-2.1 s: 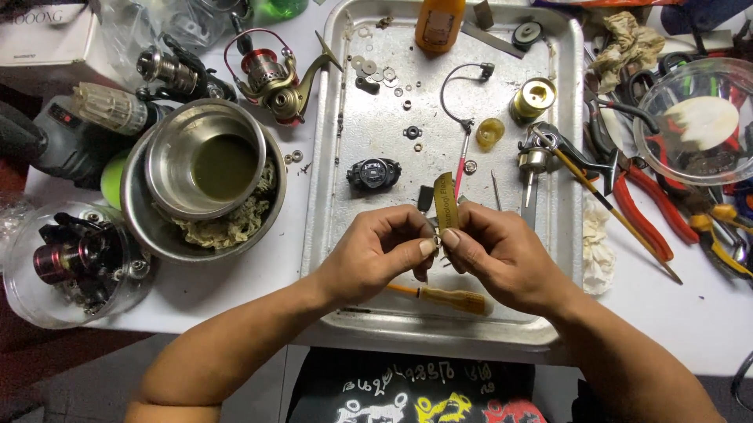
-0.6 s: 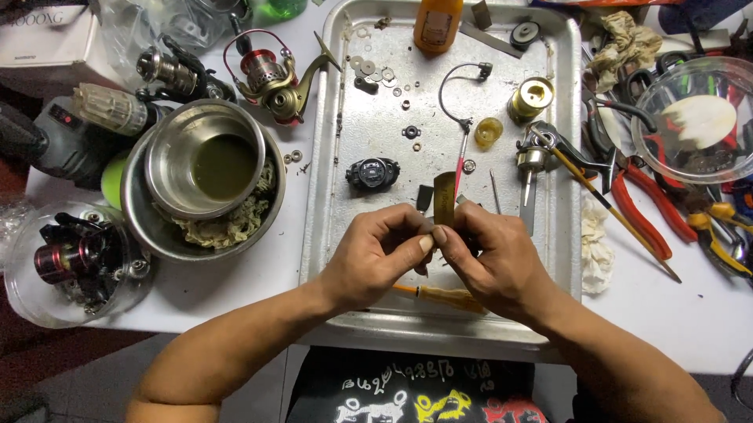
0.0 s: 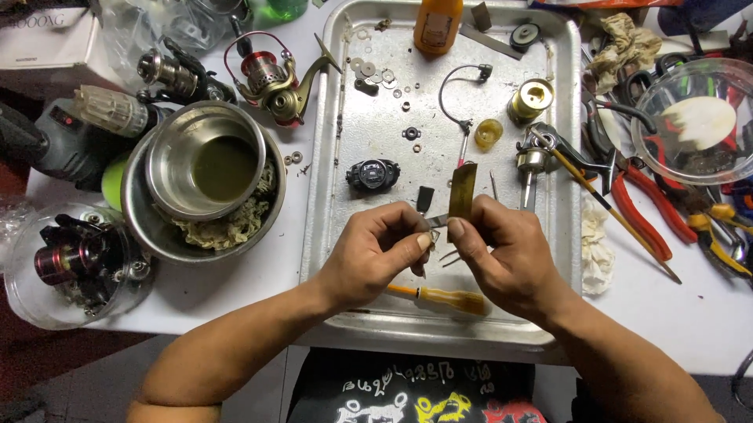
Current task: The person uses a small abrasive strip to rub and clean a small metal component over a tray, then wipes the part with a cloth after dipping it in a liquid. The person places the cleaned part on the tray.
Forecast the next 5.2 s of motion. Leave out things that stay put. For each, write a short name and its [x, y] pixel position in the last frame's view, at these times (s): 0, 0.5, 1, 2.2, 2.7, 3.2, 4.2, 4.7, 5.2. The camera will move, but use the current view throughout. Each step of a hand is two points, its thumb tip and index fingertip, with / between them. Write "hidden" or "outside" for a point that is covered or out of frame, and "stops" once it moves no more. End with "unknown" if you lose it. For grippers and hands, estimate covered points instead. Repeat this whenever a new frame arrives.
olive-brown abrasive strip: [461, 195] [446, 205] [444, 206] [441, 208] [441, 203] [440, 204] [435, 208] [433, 212] [433, 214]
small metal component: [433, 235] [434, 241] [432, 240] [436, 246] [439, 250] [438, 249] [433, 243] [434, 250] [435, 254]
left hand: [429, 239]/[431, 245] [435, 245]/[438, 251] [432, 241]/[437, 246] [432, 248]/[434, 253] [437, 250]/[437, 257] [437, 250]/[436, 256] [433, 246]/[430, 251] [433, 249]/[429, 256] [434, 254]/[427, 259]
right hand: [457, 215]/[468, 246] [443, 226]/[457, 253] [440, 228]/[454, 255] [440, 236]/[448, 257] [442, 231]/[451, 249] [444, 229]/[449, 245] [439, 231]/[452, 249] [440, 237]/[452, 252] [437, 239]/[449, 254]

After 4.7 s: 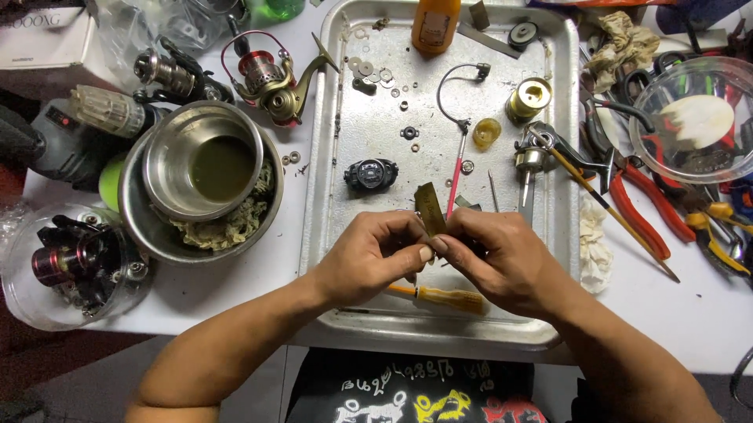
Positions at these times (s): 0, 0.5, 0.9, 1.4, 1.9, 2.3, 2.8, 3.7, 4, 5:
olive-brown abrasive strip: [431, 211] [430, 214] [430, 211] [429, 211] [430, 208] [432, 208] [437, 201] [438, 201] [462, 171] [436, 214]
small metal component: [432, 250] [432, 253] [433, 252] [436, 256] [437, 252] [432, 244] [429, 234] [430, 235] [444, 247] [441, 258]
left hand: [431, 249]/[427, 256] [431, 254]/[424, 259] [433, 255]/[424, 261] [433, 257]/[426, 260] [434, 255]/[428, 260] [433, 246]/[428, 251] [428, 235]/[426, 243] [430, 237]/[434, 240] [437, 249]/[443, 251] [435, 254]/[435, 263]
right hand: [438, 237]/[450, 252] [435, 239]/[447, 254] [436, 232]/[447, 253] [438, 232]/[450, 247] [439, 230]/[449, 246] [439, 233]/[451, 250] [438, 226]/[450, 252] [437, 227]/[449, 249] [460, 198]/[461, 228] [445, 239]/[450, 258]

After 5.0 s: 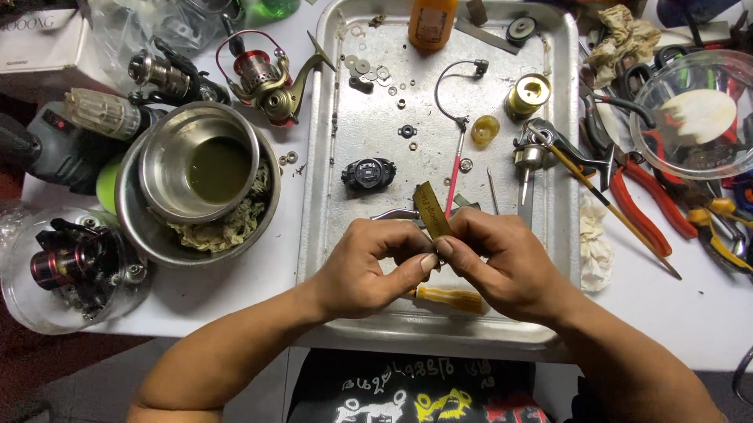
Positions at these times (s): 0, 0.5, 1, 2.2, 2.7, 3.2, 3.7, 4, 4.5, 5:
olive-brown abrasive strip: [433, 214] [429, 209] [439, 197] [431, 206] [433, 203] [432, 208] [434, 207] [434, 209] [446, 192] [426, 216]
small metal component: [438, 258] [437, 260] [438, 255] [431, 248] [432, 247] [429, 244] [430, 243] [432, 243] [436, 245] [430, 253]
left hand: [431, 255]/[432, 264] [434, 254]/[433, 263] [434, 255]/[435, 263] [429, 245]/[428, 256] [430, 245]/[429, 256] [427, 239]/[430, 252] [428, 240]/[430, 251] [429, 241]/[429, 252] [430, 244]/[432, 255] [430, 250]/[424, 265]
right hand: [442, 239]/[447, 258] [437, 234]/[445, 250] [444, 223]/[453, 244] [439, 233]/[446, 249] [441, 227]/[448, 246] [438, 233]/[448, 250] [441, 231]/[447, 252] [442, 233]/[453, 252] [450, 217]/[458, 240] [436, 241]/[447, 259]

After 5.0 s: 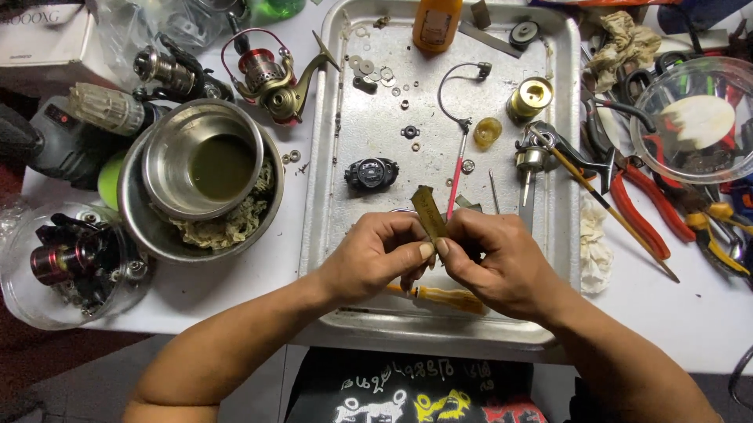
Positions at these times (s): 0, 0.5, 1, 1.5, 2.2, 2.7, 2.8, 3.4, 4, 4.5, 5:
left hand: [434, 249]/[428, 264] [436, 256]/[428, 267] [435, 260]/[430, 268] [435, 265]/[429, 273] [435, 262]/[431, 271] [430, 254]/[429, 263] stops
right hand: [439, 241]/[450, 259] [434, 237]/[445, 257] [436, 244]/[447, 262] [437, 246]/[444, 263] [442, 240]/[447, 257] [444, 244]/[449, 259] [446, 241]/[451, 256] [441, 243]/[454, 262] [446, 245]/[457, 263] [454, 235]/[461, 254] [439, 244]/[444, 261]

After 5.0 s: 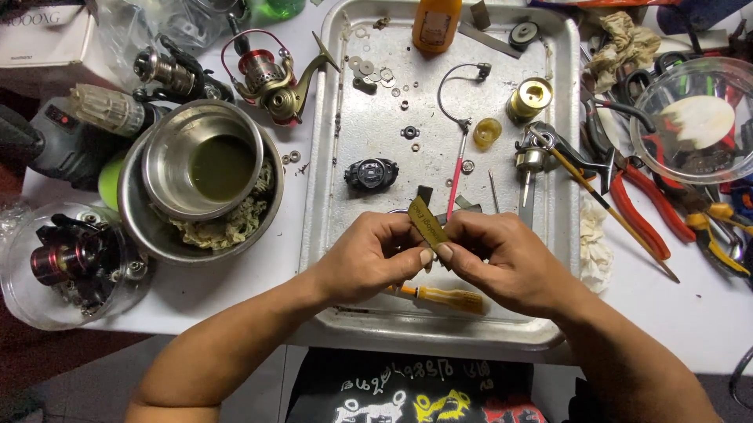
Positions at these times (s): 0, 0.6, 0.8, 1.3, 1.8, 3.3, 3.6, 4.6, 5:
olive-brown abrasive strip: [428, 224] [432, 226] [430, 224] [431, 227] [431, 225] [435, 217] [448, 193] [415, 224] [409, 225]
left hand: [432, 252]/[428, 260] [433, 257]/[432, 264] [434, 254]/[432, 261] [434, 254]/[429, 262] [428, 250]/[427, 260] [434, 249]/[429, 261] [434, 249]/[430, 264] [432, 262]/[435, 266] [438, 268]/[443, 274]
right hand: [438, 244]/[444, 261] [444, 240]/[456, 261] [442, 240]/[456, 260] [442, 242]/[454, 262] [442, 240]/[457, 263] [438, 236]/[450, 258] [450, 218]/[457, 243] [433, 242]/[444, 253] [429, 241]/[440, 250]

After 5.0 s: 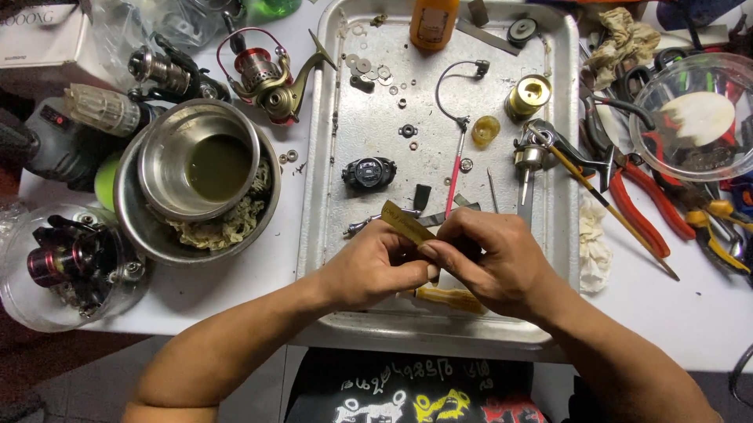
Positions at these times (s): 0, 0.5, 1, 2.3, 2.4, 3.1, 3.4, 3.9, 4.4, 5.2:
olive-brown abrasive strip: [407, 224] [421, 213] [421, 211] [415, 214] [410, 218] [421, 207] [416, 213] [418, 216] [445, 185] [428, 208]
small metal component: [430, 256] [430, 249] [431, 250] [433, 259] [436, 265] [442, 265] [432, 256] [430, 256] [433, 249] [430, 240]
left hand: [437, 268]/[441, 274] [431, 254]/[430, 263] [428, 251]/[423, 260] [433, 257]/[428, 268] [440, 257]/[434, 271] [436, 261]/[429, 270] [433, 250]/[430, 261] [435, 250]/[433, 264] [430, 258]/[425, 271] [425, 239]/[427, 252]
right hand: [427, 241]/[438, 250] [437, 235]/[445, 252] [435, 234]/[444, 246] [431, 236]/[442, 245] [432, 237]/[441, 249] [437, 231]/[444, 246] [434, 232]/[441, 247] [430, 234]/[442, 248] [457, 207]/[451, 230] [435, 231]/[437, 244]

